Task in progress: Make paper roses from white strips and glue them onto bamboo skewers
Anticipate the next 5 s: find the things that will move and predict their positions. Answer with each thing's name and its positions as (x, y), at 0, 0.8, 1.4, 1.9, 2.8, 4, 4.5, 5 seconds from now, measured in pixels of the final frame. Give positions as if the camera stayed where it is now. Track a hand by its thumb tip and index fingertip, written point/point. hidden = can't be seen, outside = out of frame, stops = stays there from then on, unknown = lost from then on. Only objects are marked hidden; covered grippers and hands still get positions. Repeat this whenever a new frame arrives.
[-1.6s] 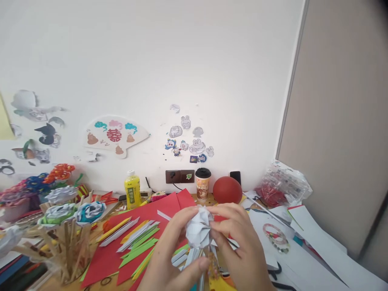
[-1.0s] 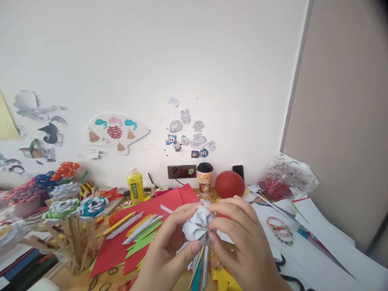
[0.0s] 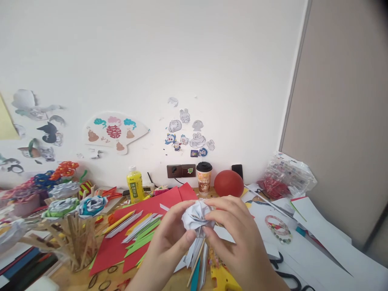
white and yellow paper rose: (198, 217) (192, 227) (182, 239) (179, 238) (185, 229) (200, 239) (199, 242) (199, 238)
left hand: (194, 227)/(195, 205) (178, 226)/(185, 199) (181, 212)/(188, 217) (174, 214)/(183, 217) (178, 208)/(191, 205) (204, 245)/(201, 212) (210, 247)/(183, 198) (209, 244)/(187, 201)
right hand: (209, 221)/(205, 222) (215, 227)/(204, 239) (195, 239)/(189, 246) (193, 243)/(187, 243) (201, 225)/(195, 234) unknown

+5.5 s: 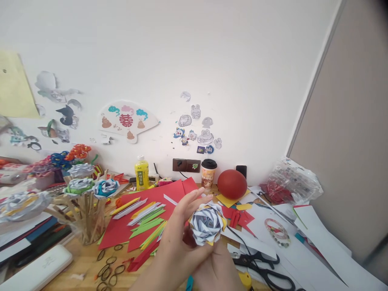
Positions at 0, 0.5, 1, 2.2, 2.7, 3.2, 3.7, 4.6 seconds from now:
white and yellow paper rose: (207, 224) (200, 212) (199, 216) (199, 215) (194, 213) (176, 223) (181, 256) (198, 282)
yellow hot glue gun: (244, 279) (244, 279) (244, 279) (244, 279) (244, 279) (244, 279) (217, 266) (213, 270)
left hand: (213, 232)/(198, 190) (203, 226)/(205, 196) (205, 227)/(206, 201) (199, 218)/(209, 205) (194, 208)/(199, 199) (175, 215)/(179, 207) (182, 245)/(186, 236) (187, 263)/(203, 255)
right hand: (200, 224)/(188, 214) (213, 212)/(208, 219) (214, 213)/(209, 221) (212, 216)/(209, 222) (271, 189)/(265, 199) (275, 201)/(275, 203) (232, 275)/(222, 263) (198, 283)/(207, 254)

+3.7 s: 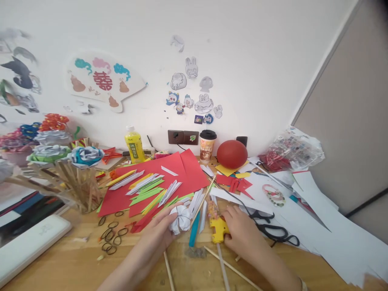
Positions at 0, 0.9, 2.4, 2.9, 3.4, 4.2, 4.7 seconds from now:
white and yellow paper rose: (181, 219) (199, 239) (229, 209) (219, 230) (209, 241) (207, 239) (208, 237)
yellow hot glue gun: (218, 226) (218, 230) (275, 218) (263, 225) (241, 232) (238, 231) (237, 232)
left hand: (181, 209)/(185, 202) (187, 225)/(203, 216) (156, 246)/(146, 256) (186, 214)/(180, 223) (189, 229)/(185, 225) (185, 226)/(180, 226) (187, 223)/(183, 229)
right hand: (230, 230)/(221, 222) (199, 240)/(207, 216) (242, 205)/(234, 202) (229, 225)/(224, 210) (216, 242)/(213, 221) (213, 239)/(213, 223) (211, 235)/(213, 215)

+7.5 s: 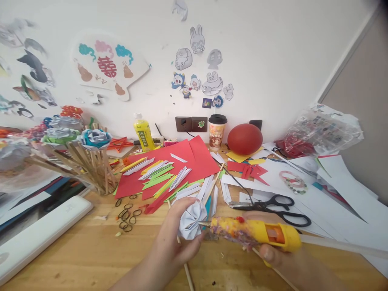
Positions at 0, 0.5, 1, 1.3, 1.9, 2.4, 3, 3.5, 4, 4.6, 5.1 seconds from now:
white and yellow paper rose: (193, 221) (194, 221) (195, 221) (196, 223) (206, 238) (208, 240) (207, 240) (207, 241) (207, 241) (201, 230) (202, 231)
yellow hot glue gun: (256, 231) (255, 229) (258, 224) (261, 214) (242, 230) (244, 230) (243, 229) (243, 229) (243, 229) (251, 225) (251, 233)
left hand: (196, 229)/(195, 202) (198, 229)/(198, 202) (198, 229)/(199, 203) (201, 235)/(199, 205) (215, 255)/(213, 218) (216, 265)/(215, 221) (213, 261)/(214, 221) (214, 261)/(214, 221) (216, 256)/(216, 220) (208, 244)/(204, 210) (211, 246)/(205, 212)
right hand: (253, 247)/(231, 235) (246, 241)/(232, 230) (246, 230)/(234, 221) (237, 218)/(235, 202) (216, 243)/(215, 218) (215, 242)/(214, 223) (215, 243)/(215, 223) (215, 242)/(214, 221) (215, 242)/(217, 220) (223, 233)/(223, 217) (222, 235)/(223, 224)

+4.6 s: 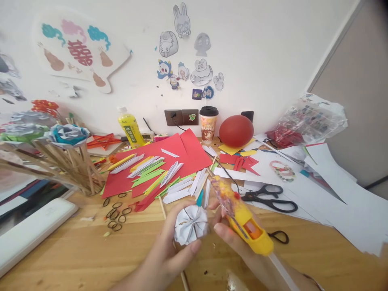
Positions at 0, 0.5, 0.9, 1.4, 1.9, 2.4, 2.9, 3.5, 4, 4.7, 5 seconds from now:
white and yellow paper rose: (191, 225) (191, 226) (194, 233) (195, 235) (195, 235) (194, 233) (194, 237) (194, 238) (194, 216) (193, 226) (193, 225)
yellow hot glue gun: (240, 216) (240, 223) (234, 227) (233, 227) (232, 229) (232, 229) (237, 225) (237, 238) (236, 231) (230, 239) (229, 238)
left hand: (198, 238)/(194, 204) (201, 239)/(195, 207) (202, 246)/(201, 213) (202, 249)/(202, 213) (202, 248)/(202, 213) (200, 249)/(197, 210) (200, 252)/(199, 215) (193, 258)/(199, 208) (185, 218)/(188, 197) (200, 244)/(200, 201) (200, 234)/(201, 205)
right hand: (213, 226)/(213, 210) (212, 227)/(213, 217) (210, 231)/(210, 214) (211, 228)/(212, 216) (211, 230)/(210, 218) (212, 230)/(210, 217) (212, 231)/(213, 214) (210, 255)/(204, 214) (212, 228)/(212, 214) (208, 234)/(209, 226) (207, 234)/(205, 222)

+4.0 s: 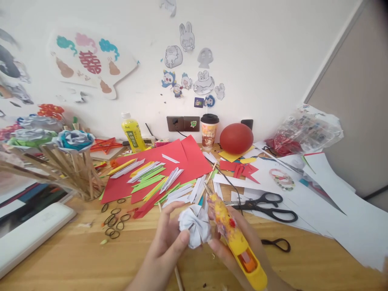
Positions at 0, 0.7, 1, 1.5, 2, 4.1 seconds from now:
white and yellow paper rose: (195, 225) (193, 235) (193, 234) (193, 234) (196, 236) (188, 219)
yellow hot glue gun: (236, 241) (230, 249) (229, 249) (232, 241) (233, 245) hidden
left hand: (186, 227)/(189, 205) (201, 255)/(200, 209) (200, 244)/(201, 213) (200, 244)/(204, 214) (199, 245)/(204, 213) (187, 218)/(189, 201)
right hand: (212, 238)/(212, 223) (208, 244)/(209, 236) (207, 244)/(206, 232) (211, 240)/(211, 231) (206, 246)/(206, 212) unknown

